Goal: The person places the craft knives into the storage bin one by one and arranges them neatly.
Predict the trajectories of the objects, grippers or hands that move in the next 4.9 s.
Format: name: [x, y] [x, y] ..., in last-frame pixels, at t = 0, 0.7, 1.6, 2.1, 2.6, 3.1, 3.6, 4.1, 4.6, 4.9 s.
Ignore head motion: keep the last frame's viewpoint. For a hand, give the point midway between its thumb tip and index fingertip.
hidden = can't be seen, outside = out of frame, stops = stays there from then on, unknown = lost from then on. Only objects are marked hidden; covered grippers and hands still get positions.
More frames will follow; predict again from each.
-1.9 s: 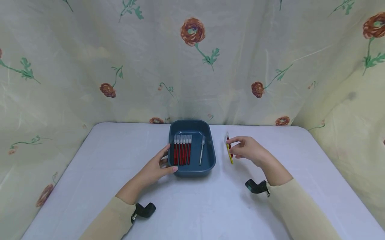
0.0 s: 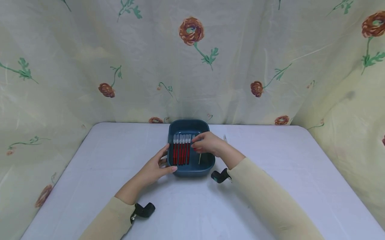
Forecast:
red craft knife with clear cap: [196, 143] hidden [200, 150] stops
right hand: [196, 143] [195, 143] [203, 140] [215, 140] [223, 144] [229, 148] [229, 151] stops

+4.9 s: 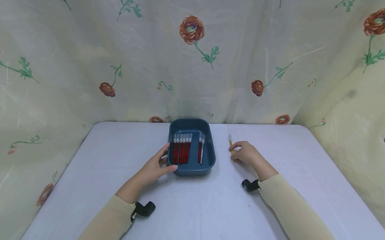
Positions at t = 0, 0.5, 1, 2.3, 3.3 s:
yellow craft knife with clear cap: [232, 147] [233, 145] [224, 139] [195, 141] [191, 149]
right hand: [232, 151] [233, 146] [226, 141] [197, 141] [196, 143]

